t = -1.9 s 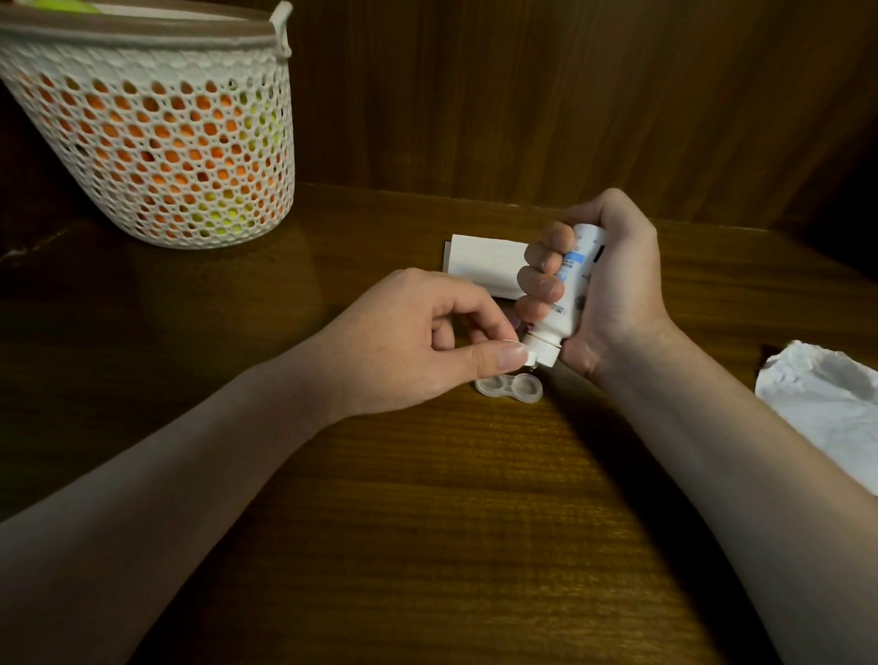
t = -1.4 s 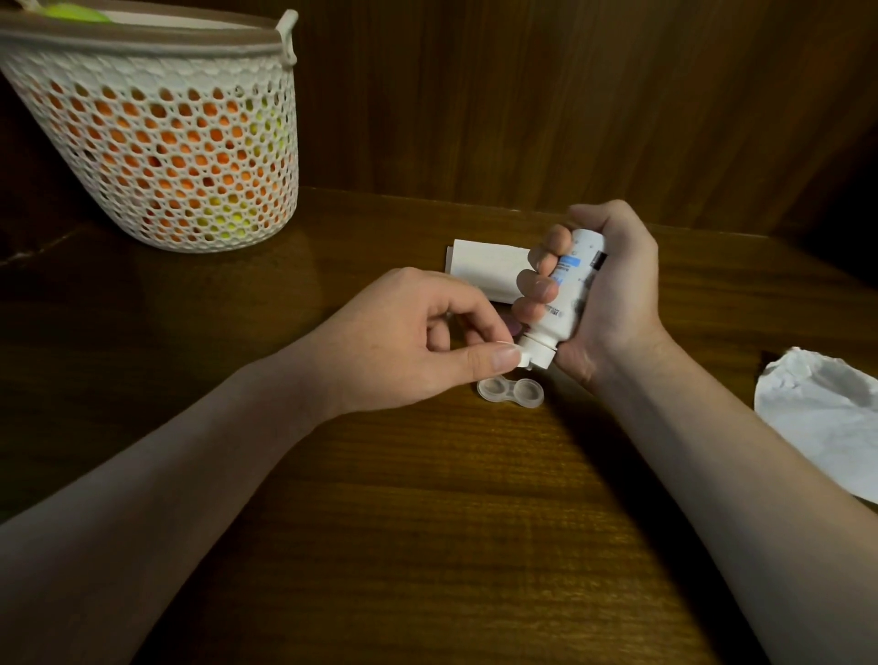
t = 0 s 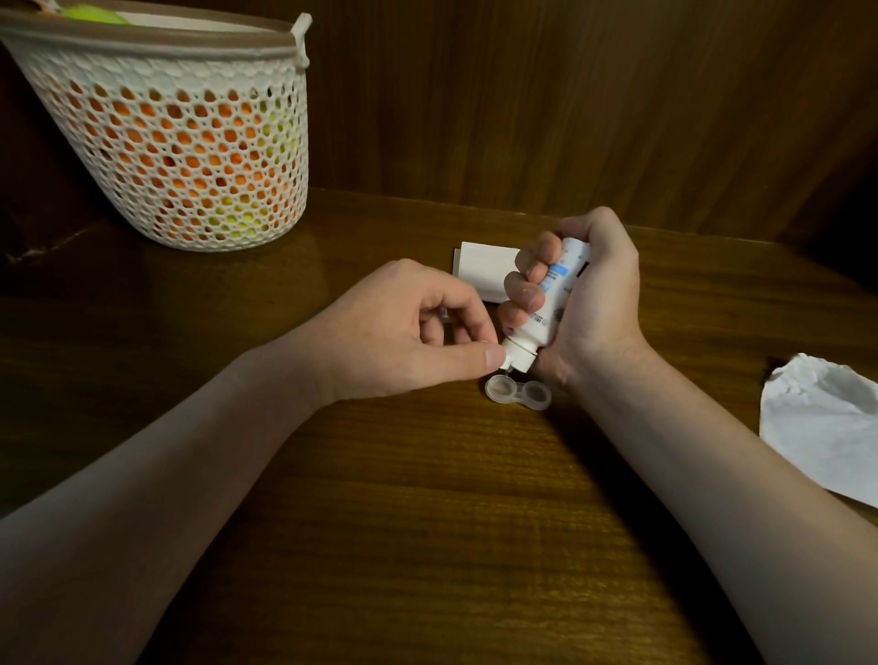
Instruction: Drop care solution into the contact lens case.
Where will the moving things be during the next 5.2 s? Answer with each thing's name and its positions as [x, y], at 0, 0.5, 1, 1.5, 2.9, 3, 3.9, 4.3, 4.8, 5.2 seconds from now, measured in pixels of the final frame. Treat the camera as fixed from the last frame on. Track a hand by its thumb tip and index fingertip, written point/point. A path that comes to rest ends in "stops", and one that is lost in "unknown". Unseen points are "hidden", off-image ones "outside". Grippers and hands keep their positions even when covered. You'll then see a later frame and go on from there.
small white solution bottle: [547, 303] [549, 302] [548, 302] [549, 302] [579, 305] [579, 305] [583, 303] [575, 298] [550, 303] [548, 301]
left hand: [497, 356]/[493, 354] [492, 357]/[491, 354] [493, 357]/[491, 353] [491, 357]/[490, 354] [517, 365]/[520, 356] [516, 366]/[519, 357] [521, 366]/[526, 353] [511, 356]/[513, 348] [492, 357]/[493, 353] [492, 356]/[492, 353]
right hand: [550, 228]/[554, 262] [552, 227]/[556, 261] [551, 227]/[555, 261] [553, 225]/[556, 261] [583, 230]/[584, 263] [582, 230]/[585, 265] [584, 229]/[588, 261] [581, 222]/[578, 255] [557, 225]/[554, 260] [554, 225]/[552, 262]

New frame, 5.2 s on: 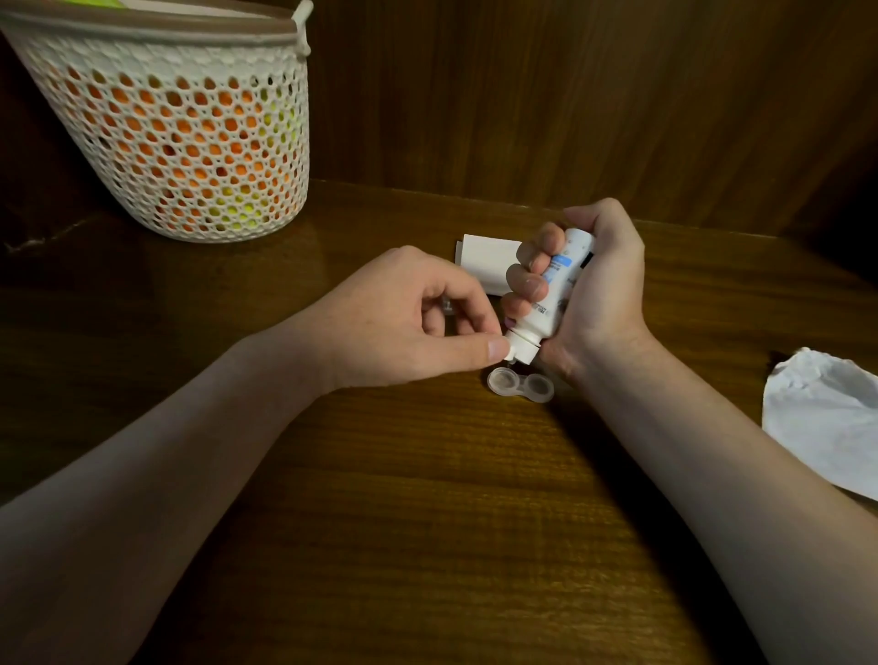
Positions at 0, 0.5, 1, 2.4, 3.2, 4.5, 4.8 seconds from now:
small white solution bottle: [551, 293] [553, 293] [553, 292] [522, 207] [528, 226] [552, 207] [658, 218]
left hand: [495, 348]/[495, 346] [496, 349]/[497, 345] [497, 348]/[497, 344] [436, 194]/[454, 207] [476, 244]/[497, 213] [474, 196]/[493, 183] [566, 281]/[560, 288]
right hand: [558, 217]/[556, 254] [559, 219]/[557, 256] [559, 219]/[558, 254] [528, 197]/[501, 239] [527, 217]/[504, 245] [515, 280]/[502, 256] [610, 240]/[647, 227]

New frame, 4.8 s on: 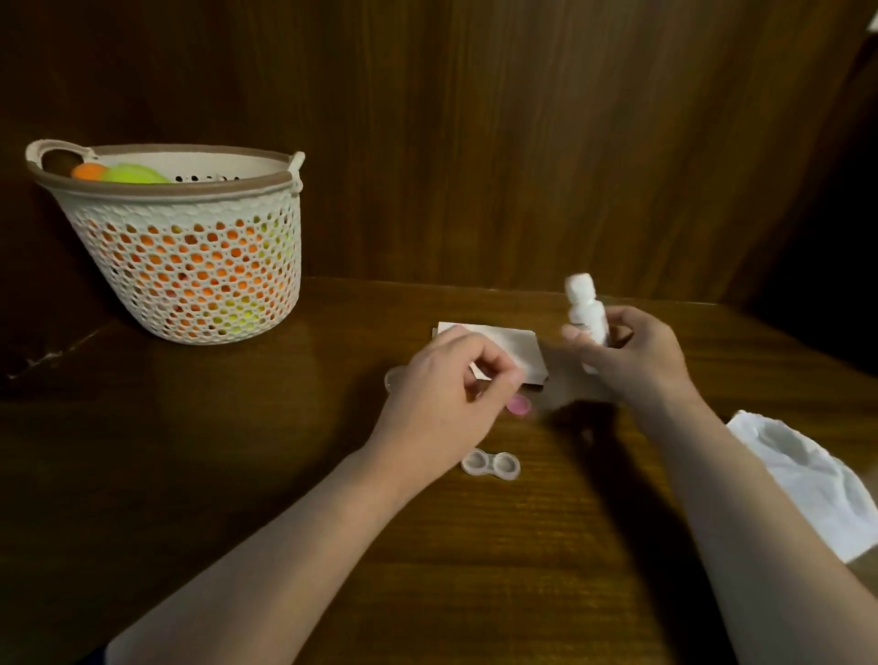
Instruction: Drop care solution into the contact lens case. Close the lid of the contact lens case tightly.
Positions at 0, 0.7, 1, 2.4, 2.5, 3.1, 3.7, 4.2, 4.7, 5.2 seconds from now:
small white solution bottle: [587, 317] [597, 335] [603, 345] stops
pink lens case cap: [519, 404] [519, 404] [512, 400] [489, 368] [494, 382] [510, 435] [507, 459] stops
left hand: [518, 372]/[514, 379] [478, 372]/[482, 380] [472, 373]/[479, 379] [484, 360]/[487, 384] [497, 372]/[492, 397] [489, 469]/[486, 430] [488, 474]/[483, 444] [485, 474]/[479, 451] stops
right hand: [559, 327]/[592, 312] [531, 323]/[545, 300] [493, 417]/[499, 379] [486, 389]/[484, 355] [489, 406]/[488, 373] [515, 453]/[500, 416] [511, 474]/[493, 442] [509, 481]/[491, 449] [509, 488]/[490, 444] [505, 477]/[495, 456]

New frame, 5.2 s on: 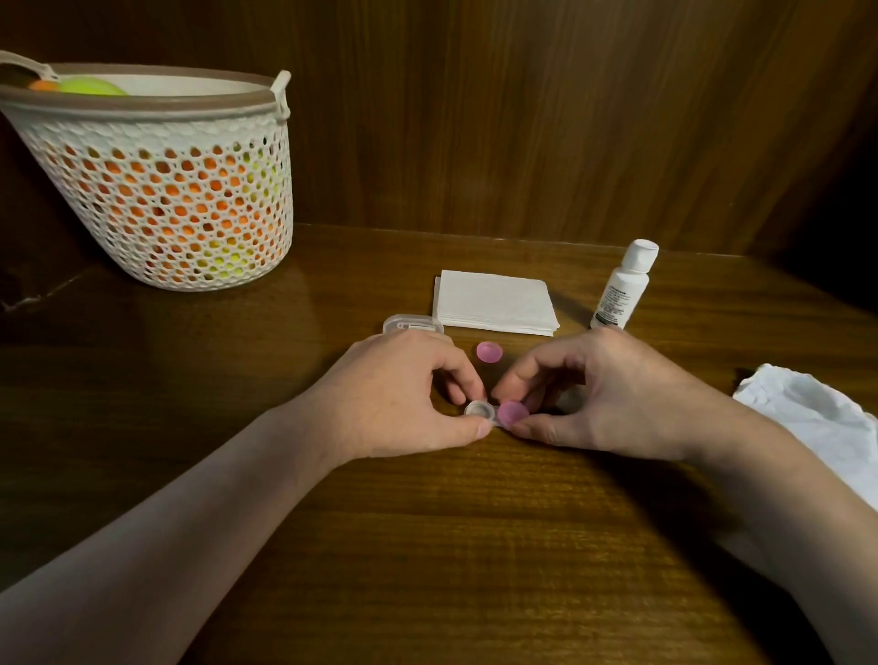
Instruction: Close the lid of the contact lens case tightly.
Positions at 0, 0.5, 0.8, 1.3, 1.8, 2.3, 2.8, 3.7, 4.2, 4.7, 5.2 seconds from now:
left hand: [491, 424]/[483, 405] [490, 424]/[484, 406] [489, 426]/[483, 408] [490, 425]/[486, 405] [491, 425]/[485, 407] [492, 425]/[484, 407] [492, 426]/[482, 409] [489, 427]/[484, 408] [489, 425]/[484, 406] [493, 424]/[482, 407] [474, 361]/[464, 372]
right hand: [511, 428]/[501, 406] [507, 442]/[491, 390] [508, 431]/[489, 387] [511, 432]/[489, 389] [518, 429]/[490, 383] [505, 436]/[488, 389] [503, 435]/[488, 386] [513, 430]/[494, 385] [511, 428]/[500, 391] [521, 359]/[507, 325] [492, 366]/[470, 335]

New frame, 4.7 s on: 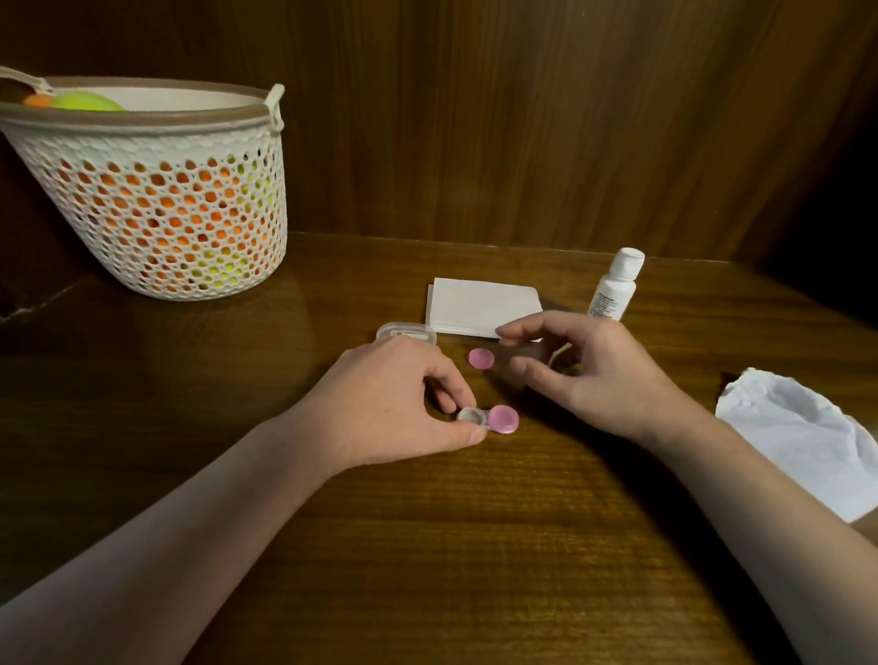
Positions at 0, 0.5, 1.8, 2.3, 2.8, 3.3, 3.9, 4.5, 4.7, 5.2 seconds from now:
pink lens case cap: [481, 358] [481, 360] [482, 354] [471, 415] stops
left hand: [485, 431]/[475, 413] [466, 368]/[456, 380] [456, 338]/[464, 363] [443, 334]/[452, 361] [452, 352]/[457, 365] [482, 414]/[475, 382] [496, 427]/[478, 409] [501, 424]/[467, 404] [491, 424]/[477, 408] [495, 424]/[478, 409]
right hand: [512, 366]/[499, 333] [484, 373]/[462, 343] [476, 379]/[474, 336] [472, 431]/[460, 384] [472, 435]/[461, 395] [502, 444]/[483, 386] [499, 434]/[488, 390] stops

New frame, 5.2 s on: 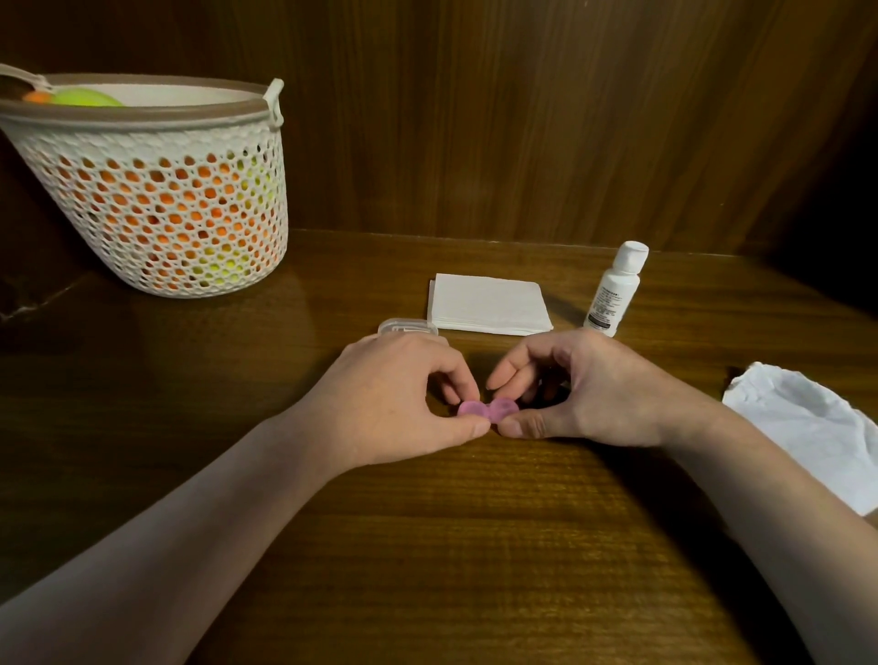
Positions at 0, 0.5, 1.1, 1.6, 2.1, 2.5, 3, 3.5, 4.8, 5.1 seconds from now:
clear contact lens case base: [488, 415] [487, 414] [487, 415] [487, 414] [487, 413] [486, 410] [485, 414] [485, 413] [465, 422] [465, 422]
pink lens case cap: [502, 410] [502, 408] [502, 409] [500, 409] [501, 406] [500, 405] [498, 409] [499, 406] [481, 420] [481, 420]
pink lens case cap: [472, 410] [472, 408] [471, 410] [470, 409] [472, 409] [470, 405] [469, 407] [469, 407] [449, 418] [449, 418]
clear plastic box: [407, 326] [407, 326] [407, 326] [407, 326] [407, 326] [407, 326] [407, 326] [407, 326] [452, 337] [446, 335]
left hand: [497, 419]/[480, 404] [501, 417]/[474, 402] [503, 417]/[473, 398] [491, 416]/[485, 395] [486, 418]/[488, 402] [500, 414]/[472, 398] [482, 418]/[484, 407] [480, 418]/[486, 401] [454, 354]/[460, 313] [447, 353]/[453, 316]
right hand: [505, 431]/[491, 386] [502, 432]/[492, 386] [502, 432]/[490, 388] [500, 429]/[491, 386] [502, 428]/[493, 388] [500, 427]/[493, 386] [499, 430]/[491, 392] [501, 427]/[490, 389] [474, 358]/[454, 327] [495, 355]/[463, 337]

